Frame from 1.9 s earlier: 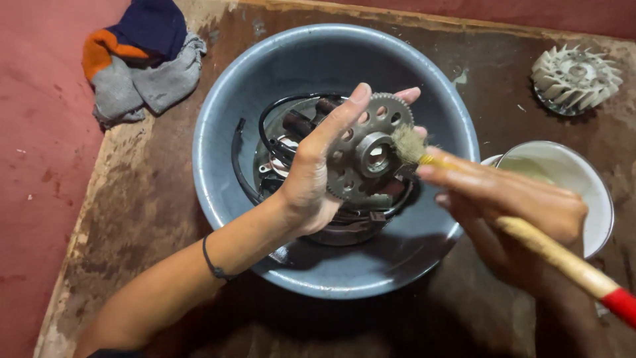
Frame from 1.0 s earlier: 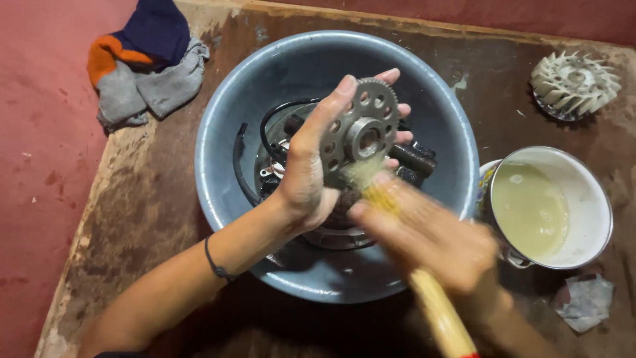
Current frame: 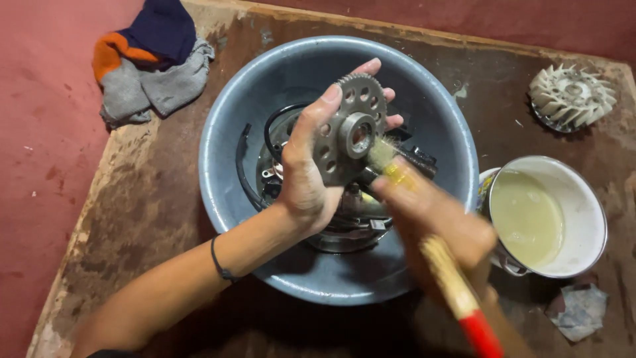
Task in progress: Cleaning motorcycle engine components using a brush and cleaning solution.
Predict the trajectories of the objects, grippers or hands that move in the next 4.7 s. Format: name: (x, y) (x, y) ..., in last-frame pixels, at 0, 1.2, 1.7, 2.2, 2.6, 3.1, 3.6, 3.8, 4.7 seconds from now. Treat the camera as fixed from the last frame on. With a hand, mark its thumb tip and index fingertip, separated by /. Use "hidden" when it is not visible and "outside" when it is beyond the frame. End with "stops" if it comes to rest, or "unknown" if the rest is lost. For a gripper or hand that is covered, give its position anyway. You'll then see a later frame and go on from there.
perforated steel gear: (352, 131) (353, 135) (359, 135) (365, 137) (366, 147) (369, 145) (372, 139) (364, 141) (378, 138)
yellow paintbrush with red tip: (435, 249) (469, 249) (476, 253) (449, 270) (521, 218) (462, 269) (455, 262) (478, 260) (497, 224)
left hand: (327, 91)/(373, 64) (325, 97)/(376, 71) (334, 97)/(383, 72) (329, 89)/(395, 86) (339, 92)/(406, 88) (340, 81)/(407, 87) (333, 85)/(404, 84) (325, 87)/(397, 82) (331, 84)/(410, 82)
right hand: (389, 201)/(384, 183) (383, 231)/(370, 210) (402, 197)/(397, 179) (385, 205)/(374, 191) (451, 192)/(430, 180) (397, 228)/(385, 208) (385, 210)/(380, 195) (396, 210)/(392, 190) (429, 185)/(423, 170)

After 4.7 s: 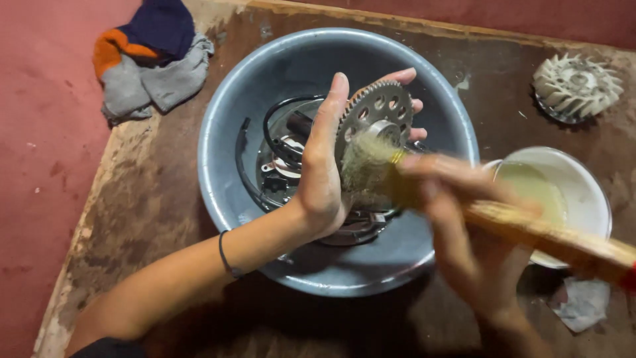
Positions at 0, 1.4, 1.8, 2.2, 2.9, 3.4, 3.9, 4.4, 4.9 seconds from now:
perforated steel gear: (376, 134) (382, 155) (382, 148) (372, 143) (363, 140) (366, 141) (365, 144) (367, 156) (363, 156)
yellow paintbrush with red tip: (497, 219) (541, 189) (559, 182) (538, 195) (394, 289) (435, 286) (408, 297) (431, 300) (431, 300)
left hand: (328, 79)/(407, 76) (357, 92)/(427, 109) (360, 91)/(417, 76) (358, 98)/(405, 76) (299, 70)/(399, 73) (321, 76)/(403, 76) (322, 82)/(395, 79) (322, 94)/(403, 94) (314, 97)/(385, 92)
right hand: (428, 181)/(422, 166) (487, 129)/(482, 114) (470, 147)/(465, 130) (453, 162)/(446, 146) (368, 259)/(338, 233) (404, 264)/(372, 237) (391, 264)/(363, 243) (396, 272)/(373, 250) (404, 270)/(378, 247)

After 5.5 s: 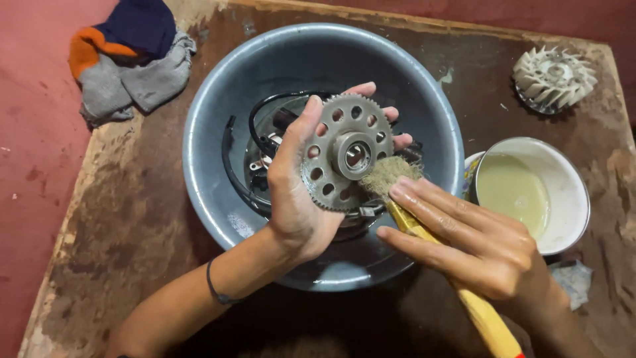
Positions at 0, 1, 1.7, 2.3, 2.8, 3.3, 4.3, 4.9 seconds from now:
perforated steel gear: (348, 153) (363, 181) (370, 158) (372, 184) (375, 150) (388, 137) (312, 131) (293, 133)
yellow paintbrush with red tip: (452, 273) (522, 197) (539, 213) (518, 191) (507, 136) (451, 130) (409, 135) (438, 167)
left hand: (309, 102)/(378, 92) (353, 137)/(396, 120) (378, 164)/(388, 136) (361, 203)/(417, 112) (370, 180)/(428, 85) (373, 168)/(455, 82) (240, 108)/(315, 80) (213, 108)/(283, 57)
right hand: (407, 262)/(376, 237) (434, 177)/(433, 163) (476, 185)/(466, 171) (429, 173)/(419, 154) (456, 124)/(445, 109) (427, 118)/(417, 75) (391, 110)/(368, 82) (354, 123)/(356, 81)

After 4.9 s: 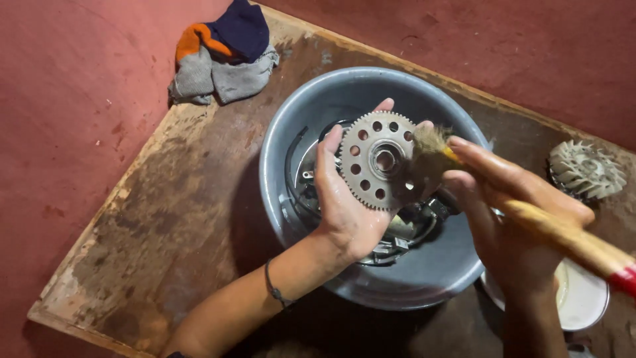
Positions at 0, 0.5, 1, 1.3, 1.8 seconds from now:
perforated steel gear: (384, 160) (393, 161) (396, 176) (389, 173) (378, 159)
yellow paintbrush with red tip: (522, 214) (465, 271) (487, 217) (473, 248) (418, 288)
left hand: (330, 124)/(393, 101) (360, 120)/(420, 113) (372, 128)/(423, 132) (366, 126)/(422, 122) (340, 113)/(397, 105)
right hand: (453, 164)/(466, 134) (400, 220)/(392, 196) (418, 196)/(413, 170) (410, 226)/(407, 200) (402, 239)/(395, 218)

